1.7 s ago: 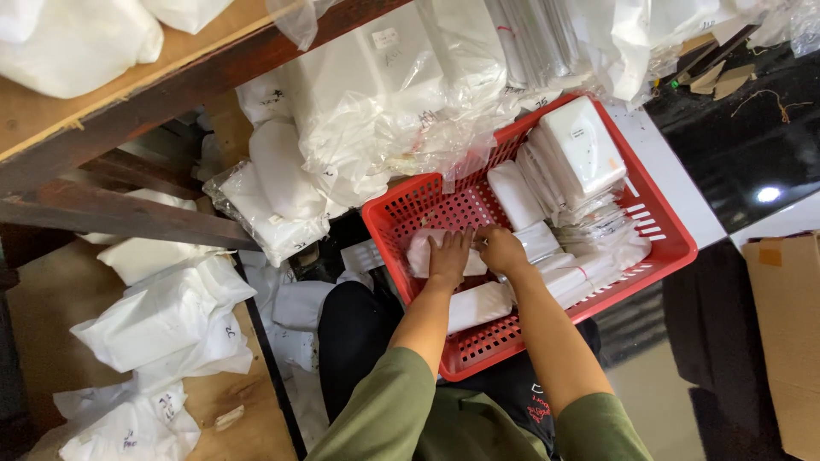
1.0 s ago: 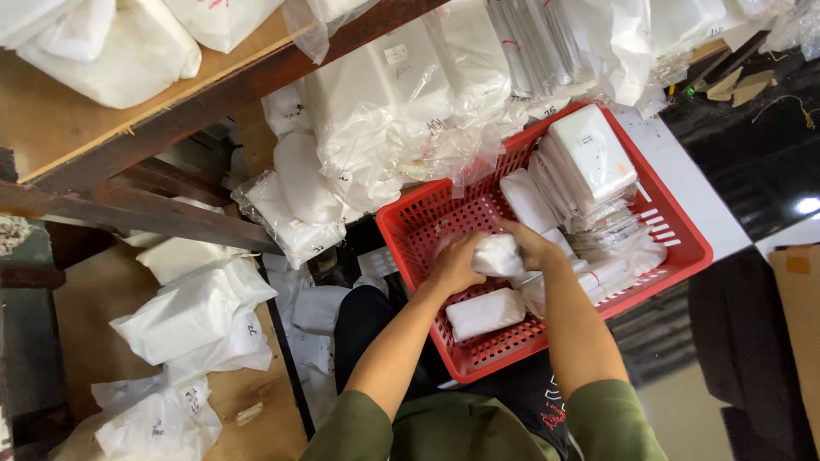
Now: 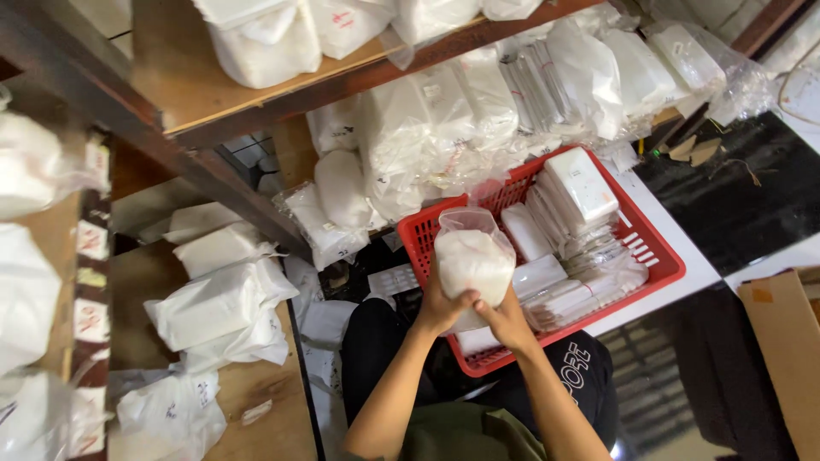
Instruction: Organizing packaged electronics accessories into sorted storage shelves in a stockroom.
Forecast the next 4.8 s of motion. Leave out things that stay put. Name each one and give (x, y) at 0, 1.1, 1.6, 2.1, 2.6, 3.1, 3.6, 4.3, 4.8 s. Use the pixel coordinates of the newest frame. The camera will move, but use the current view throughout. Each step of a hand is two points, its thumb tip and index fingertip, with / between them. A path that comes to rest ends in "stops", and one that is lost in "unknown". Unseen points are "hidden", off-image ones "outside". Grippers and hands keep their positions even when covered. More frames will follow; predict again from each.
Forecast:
white packets in clear plastic bag: (474, 266) (436, 294) (430, 293) (427, 292) (428, 295) stops
left hand: (490, 291)/(447, 235) (435, 316)/(438, 301) (437, 318)/(431, 305) (428, 296)/(404, 250) (427, 280)/(427, 262) (430, 285)/(428, 276) (426, 283)/(424, 270) (448, 311)/(429, 275) (436, 336)/(423, 286)
right hand: (470, 302)/(484, 263) (448, 313)/(445, 311) (443, 313)/(434, 306) (441, 296)/(446, 272) (441, 275)/(438, 264) (455, 278)/(435, 272) (441, 282)/(431, 267) (447, 282)/(437, 276) (438, 330)/(427, 285)

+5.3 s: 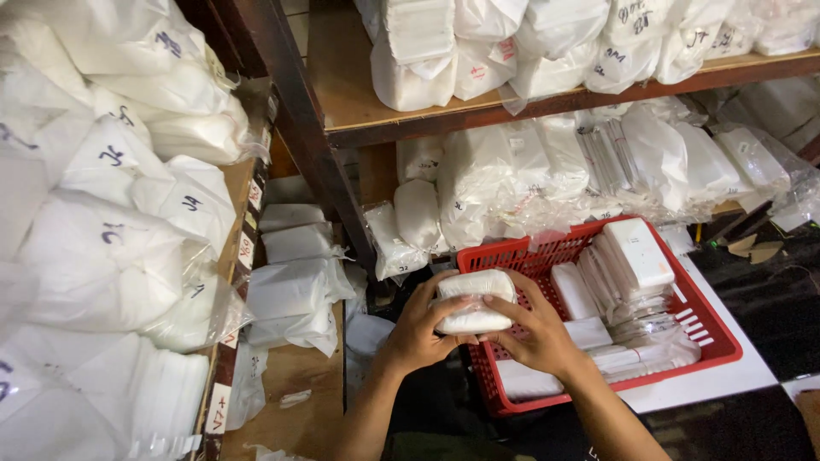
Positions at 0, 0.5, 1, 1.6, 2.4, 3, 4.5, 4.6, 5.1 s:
white packets in clear plastic bag: (475, 302) (384, 207) (365, 115) (355, 116) (333, 77) (329, 79) (340, 83) stops
left hand: (477, 342)/(469, 299) (368, 145)/(359, 133) (363, 43)/(334, 52) (340, 37)/(308, 57) (350, 137)/(334, 100) (357, 145)/(329, 91) (377, 142)/(356, 100) (394, 144)/(375, 102) (501, 176)/(501, 135)
right hand: (489, 339)/(486, 300) (386, 161)/(392, 114) (358, 185)/(361, 113) (386, 180)/(343, 135) (365, 159)/(339, 108) (371, 144)/(339, 76) (378, 141)/(377, 95) (397, 143)/(400, 98) (520, 179)/(536, 142)

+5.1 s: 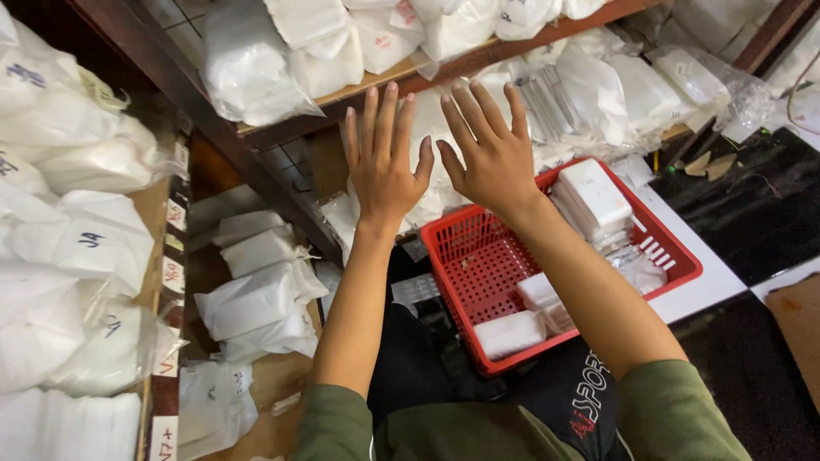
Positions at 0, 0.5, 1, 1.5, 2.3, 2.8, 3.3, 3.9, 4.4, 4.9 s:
white packet stack with red rubber band: hidden (558, 304) (558, 304) (579, 290) (573, 281) (556, 268) (529, 231) (469, 214) (363, 215) (254, 129)
left hand: (425, 137)/(411, 96) (472, 196)/(468, 171) (504, 251)/(500, 236) (577, 301)/(566, 281) (562, 283)/(555, 282) (552, 274)/(537, 261) (539, 276)/(506, 239) (483, 261)/(440, 224) (385, 268)/(328, 242) (280, 198)/(193, 160)
right hand: (441, 136)/(445, 96) (486, 198)/(485, 174) (510, 264)/(506, 247) (591, 296)/(573, 283) (600, 283)/(586, 271) (581, 273)/(576, 259) (541, 248)/(542, 236) (483, 243)/(487, 214) (402, 258)/(396, 219) (293, 178)/(287, 133)

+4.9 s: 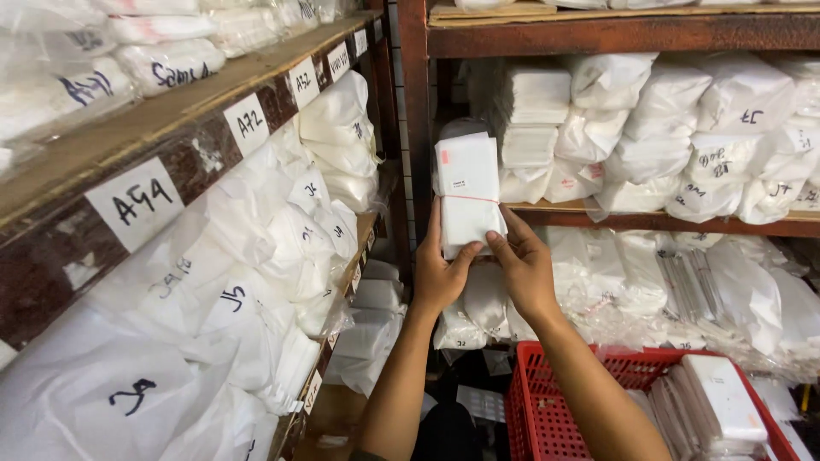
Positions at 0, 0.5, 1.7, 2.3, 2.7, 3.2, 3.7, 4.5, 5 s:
white packet stack with red rubber band: (469, 195) (469, 148) (463, 136) stops
left hand: (484, 244)/(439, 199) (475, 171)/(446, 143) (469, 184)/(457, 151) (528, 206)/(522, 169) (568, 232)/(562, 195) (587, 322)/(582, 292) (623, 395)/(614, 370) outside outside
right hand: (494, 236)/(501, 206) (479, 194)/(478, 177) (478, 175)/(471, 149) (538, 202)/(542, 175) (582, 227)/(587, 204) (622, 327)/(627, 304) (634, 384)/(631, 369) outside outside

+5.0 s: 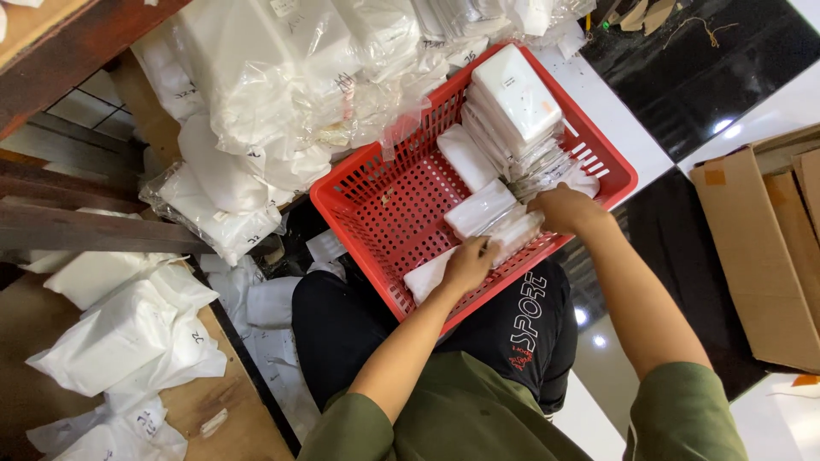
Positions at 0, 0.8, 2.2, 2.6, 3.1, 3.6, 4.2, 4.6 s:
white packet stack with green rubber band: (515, 233) (477, 200) (217, 210) (26, 248) outside hidden outside hidden
left hand: (497, 247)/(493, 244) (487, 251)/(444, 218) (270, 314)/(140, 287) (101, 391)/outside outside unknown
right hand: (547, 232)/(535, 215) (496, 233)/(490, 222) (259, 295)/(236, 222) (94, 348)/(35, 265) outside unknown

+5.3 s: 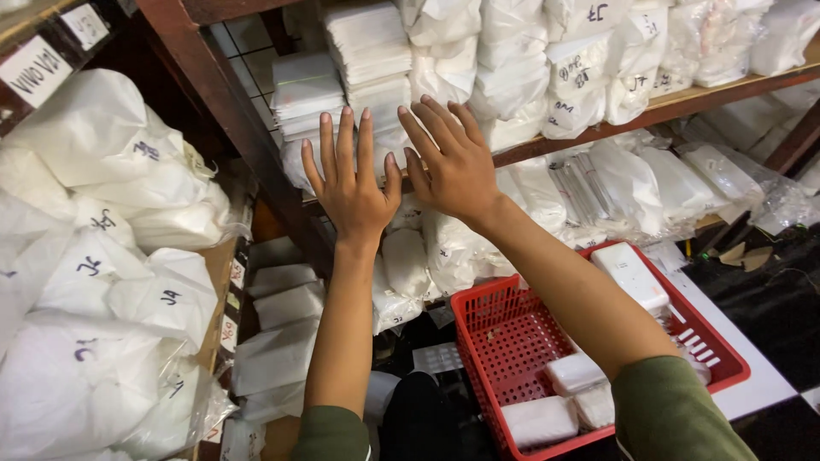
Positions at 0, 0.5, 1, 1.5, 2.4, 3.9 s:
wrapped white packet bundle: (596, 406) (596, 406) (596, 406) (596, 406) (611, 290) (589, 241)
left hand: (391, 150)/(371, 111) (472, 202)/(464, 167) (535, 268)/(528, 247) (582, 377)/(575, 355) (573, 377)/(553, 389) (556, 324)/(524, 330)
right hand: (407, 144)/(396, 106) (498, 196)/(496, 167) (551, 275)/(548, 259) (599, 353)/(604, 343) (592, 380)/(609, 368) (567, 352)/(580, 335)

